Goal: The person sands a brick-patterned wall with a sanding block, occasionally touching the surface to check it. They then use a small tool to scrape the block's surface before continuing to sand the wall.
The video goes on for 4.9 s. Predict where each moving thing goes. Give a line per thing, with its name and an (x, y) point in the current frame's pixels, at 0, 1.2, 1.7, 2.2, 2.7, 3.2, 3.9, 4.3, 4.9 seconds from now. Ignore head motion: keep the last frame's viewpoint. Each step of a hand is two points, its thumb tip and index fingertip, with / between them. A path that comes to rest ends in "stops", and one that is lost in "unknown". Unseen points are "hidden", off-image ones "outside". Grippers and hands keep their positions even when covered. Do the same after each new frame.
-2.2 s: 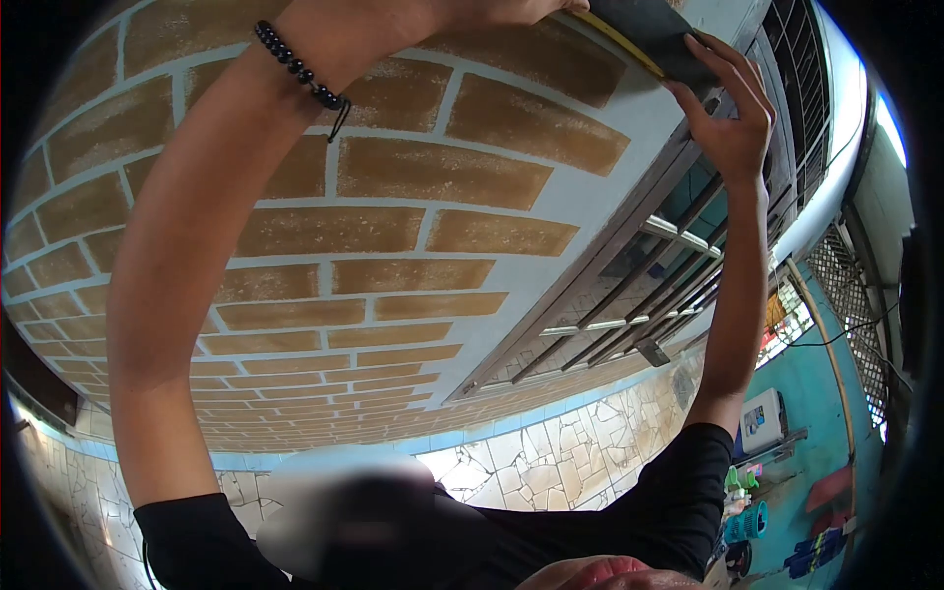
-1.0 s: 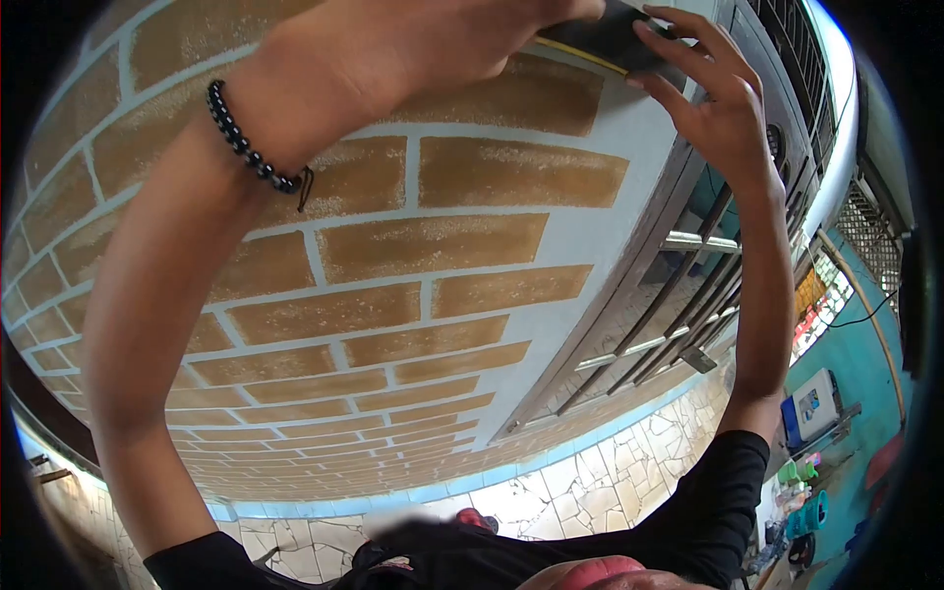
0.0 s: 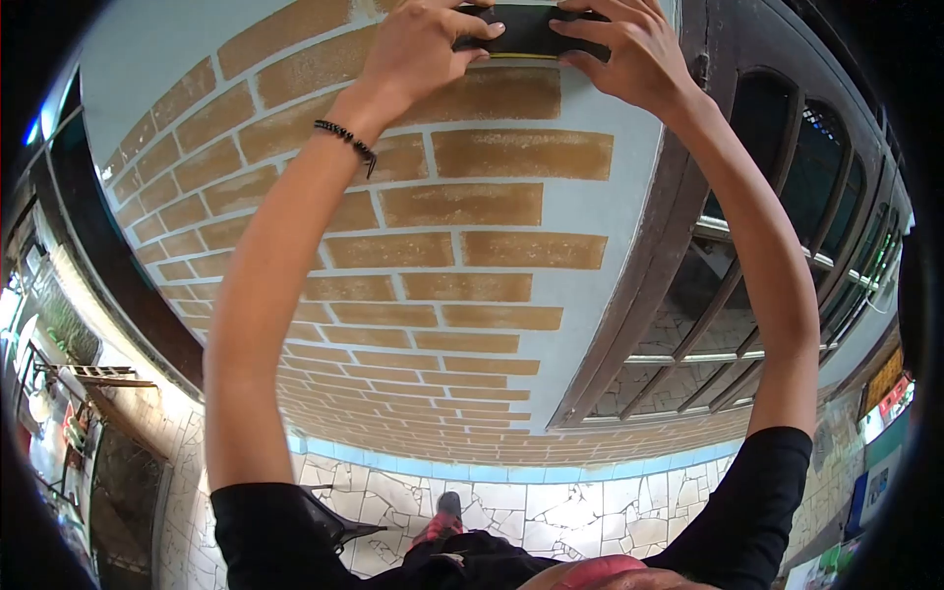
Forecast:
yellow sponge block with brown face and black backing: (525, 32) (522, 33) (525, 31) (533, 73) (565, 415) (598, 398) (557, 379) (573, 380) (598, 382)
left hand: (485, 45)/(500, 30) (473, 49)/(497, 35) (475, 50)/(496, 32) (463, 109)/(490, 78) (505, 584)/(551, 571) outside outside outside outside
right hand: (578, 58)/(564, 30) (571, 55)/(555, 31) (574, 51)/(558, 23) (622, 124)/(591, 79) (571, 421)/(607, 401) (567, 435)/(593, 412) (570, 441)/(593, 412) (575, 446)/(597, 415) (576, 470)/(588, 441)

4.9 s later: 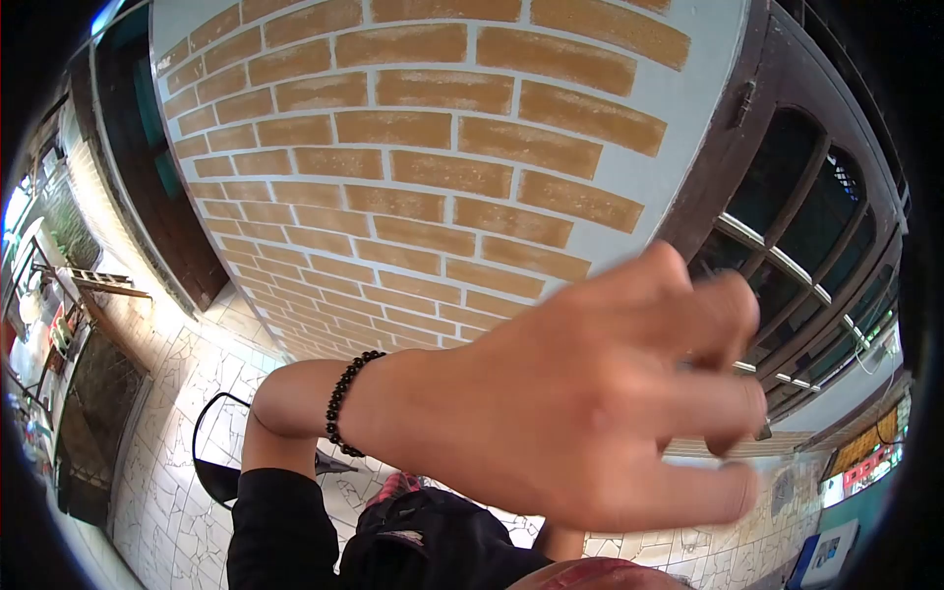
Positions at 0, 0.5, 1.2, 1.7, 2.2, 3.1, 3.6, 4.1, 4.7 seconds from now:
yellow sponge block with brown face and black backing: (620, 323) (638, 328) (530, 507) (405, 571) (379, 583) outside outside outside (261, 548)
left hand: (673, 491)/(701, 478) (612, 577)/(632, 559) unknown
right hand: (586, 405)/(599, 382) (572, 420)/(588, 398) (477, 544)/(512, 520) (365, 589)/(404, 557) (343, 586)/(382, 572) outside outside outside (289, 589)/(283, 583)

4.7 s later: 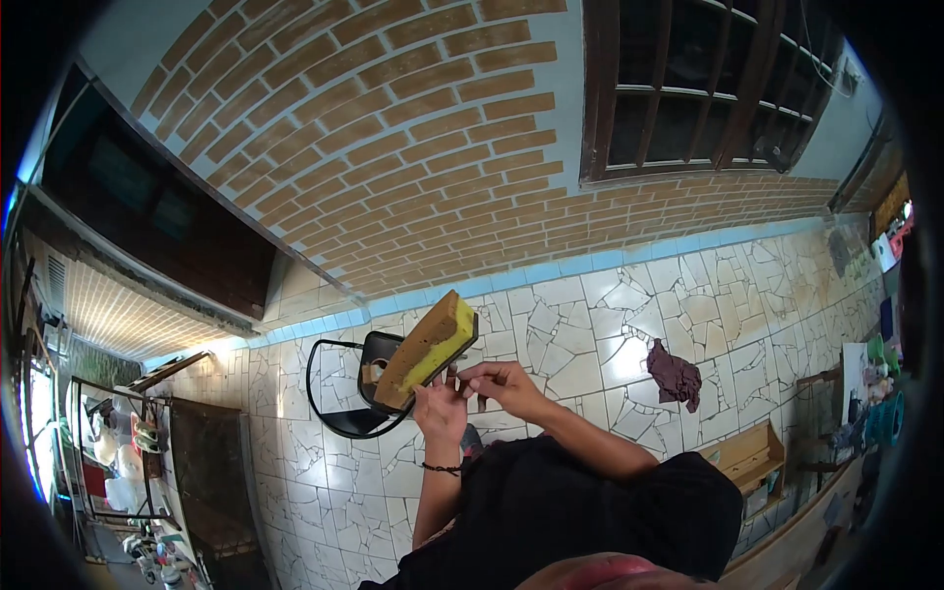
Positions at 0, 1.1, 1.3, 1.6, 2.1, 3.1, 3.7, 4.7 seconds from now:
yellow sponge block with brown face and black backing: (426, 351) (342, 357) (340, 357) (334, 357) (331, 351) (348, 360) (342, 363) (339, 374)
left hand: (413, 386)/(423, 359) (327, 376)/(344, 365) (325, 377)/(340, 366) (322, 377)/(337, 365) (317, 375)/(333, 357) (338, 385)/(351, 375) (332, 391)/(348, 376) (326, 397)/(341, 385)
right hand: (472, 379)/(462, 381) (376, 379)/(376, 387) (373, 374)/(372, 373) (367, 377)/(369, 381) (356, 368)/(363, 388) (351, 407)/(348, 396) (339, 411)/(336, 406) (352, 416)/(349, 408)

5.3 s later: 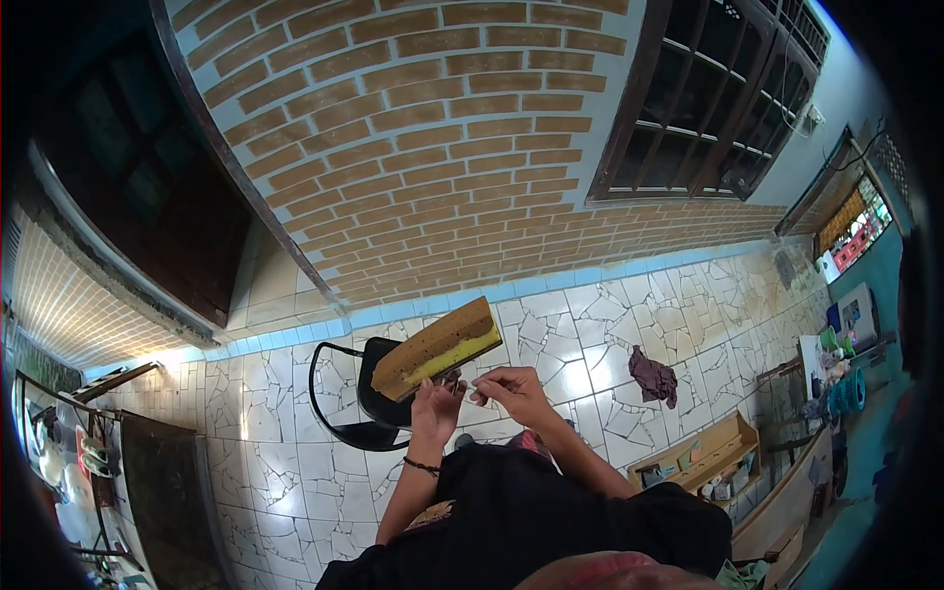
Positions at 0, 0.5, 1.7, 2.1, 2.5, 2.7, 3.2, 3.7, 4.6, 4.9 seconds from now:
yellow sponge block with brown face and black backing: (437, 350) (438, 349) (448, 344) (440, 339) (450, 322) (458, 320) (463, 320) (492, 299) (495, 310) (490, 308)
left hand: (424, 378)/(435, 365) (425, 377)/(437, 363) (438, 373)/(446, 360) (429, 367)/(438, 351) (450, 358)/(442, 335) (457, 354)/(444, 330) (450, 348)/(444, 322) (480, 361)/(442, 305) (467, 358)/(469, 308) (461, 356)/(465, 306)
right hand: (480, 386)/(474, 387) (485, 382)/(477, 382) (489, 378)/(484, 375) (486, 366)/(479, 364) (490, 359)/(488, 340) (491, 357)/(491, 334) (499, 352)/(521, 300) (516, 341)/(548, 307) (515, 352)/(549, 321) (510, 348)/(544, 316)

